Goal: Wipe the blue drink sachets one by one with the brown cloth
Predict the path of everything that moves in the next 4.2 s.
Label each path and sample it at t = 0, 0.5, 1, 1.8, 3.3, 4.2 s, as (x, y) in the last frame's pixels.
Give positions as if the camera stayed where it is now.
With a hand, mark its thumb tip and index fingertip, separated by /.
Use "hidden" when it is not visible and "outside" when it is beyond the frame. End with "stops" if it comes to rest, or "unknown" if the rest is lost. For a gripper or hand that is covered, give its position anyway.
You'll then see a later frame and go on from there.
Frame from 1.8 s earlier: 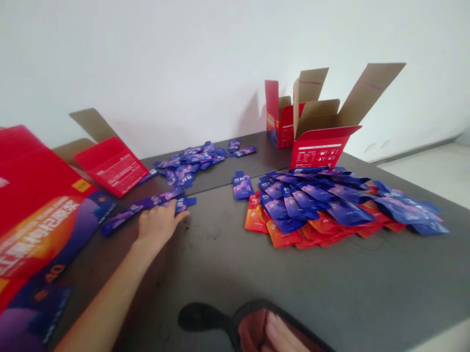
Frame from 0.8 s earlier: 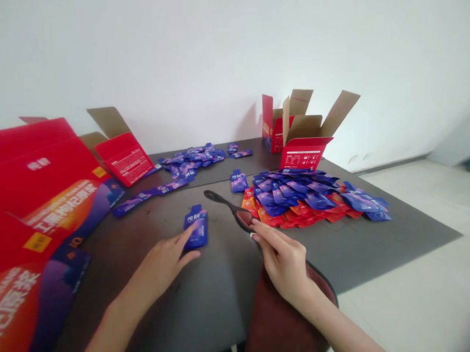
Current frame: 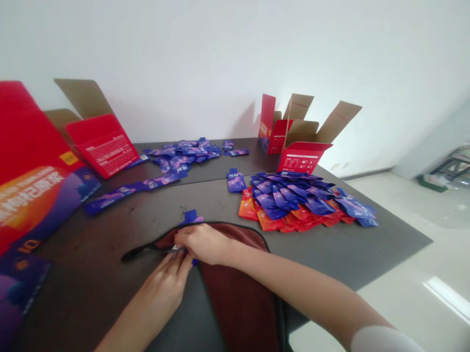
brown cloth with black edging: (239, 284) (248, 305) (236, 279) (240, 291) (246, 289) (306, 311)
blue drink sachet: (191, 233) (195, 236) (191, 243) (189, 239) (196, 261) hidden
left hand: (172, 274)/(192, 254) (170, 273)/(189, 262) (175, 273)/(192, 262) (178, 277)/(193, 265) (181, 302)/(199, 283) unknown
right hand: (184, 243)/(180, 246) (187, 255)/(176, 262) (192, 222)/(186, 227) (180, 250)/(180, 260) (194, 225)/(190, 228) (280, 271)/(264, 263)

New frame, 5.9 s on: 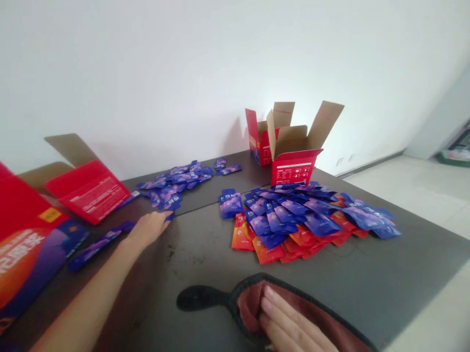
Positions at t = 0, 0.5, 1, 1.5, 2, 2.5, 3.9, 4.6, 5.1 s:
brown cloth with black edging: hidden outside outside (243, 348) outside outside outside outside (239, 348)
blue drink sachet: (158, 218) (158, 278) (175, 293) (175, 317) (174, 308) (175, 322) (181, 317) (182, 310) (178, 316)
left hand: (172, 223)/(172, 215) (171, 301)/(161, 281) (169, 317)/(184, 298) outside/(182, 332) outside/(183, 335) outside/(181, 340) outside/(188, 346) outside/(189, 344) outside/(188, 349)

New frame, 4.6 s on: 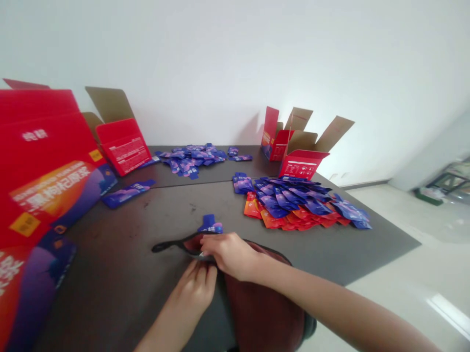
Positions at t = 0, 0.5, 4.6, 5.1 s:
brown cloth with black edging: (264, 301) (247, 274) hidden hidden
blue drink sachet: (211, 241) (208, 245) (218, 185) (218, 185)
blue drink sachet: hidden hidden (185, 166) (195, 165)
left hand: (197, 281)/(213, 263) (199, 280)/(213, 265) (196, 171)/(194, 166) (201, 157)/(199, 155)
right hand: (209, 251)/(207, 258) (204, 221)/(199, 225) unknown

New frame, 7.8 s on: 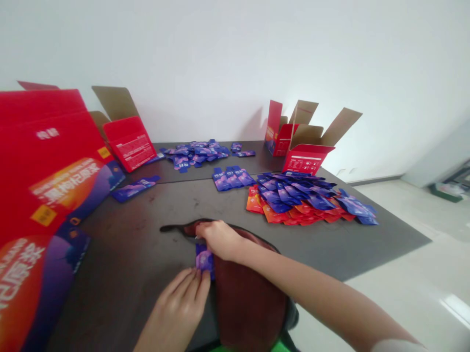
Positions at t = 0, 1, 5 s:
brown cloth with black edging: (248, 295) (242, 287) (296, 238)
blue drink sachet: (206, 256) (205, 249) (205, 213)
left hand: (193, 297)/(207, 276) (195, 291)/(209, 274) (198, 222)/(189, 234)
right hand: (205, 239)/(197, 241) (207, 220)/(200, 222) (301, 246)/(294, 229)

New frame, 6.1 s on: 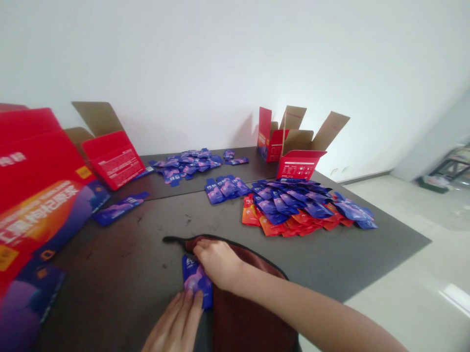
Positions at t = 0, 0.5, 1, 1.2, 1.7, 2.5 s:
brown cloth with black edging: (250, 313) (256, 334) (249, 320) (243, 312) (254, 351) (235, 318)
right hand: (200, 259)/(195, 259) (196, 301)/(193, 301) (195, 287)/(184, 286) (195, 249)/(178, 248) (201, 277)/(191, 282) (198, 227)/(186, 227)

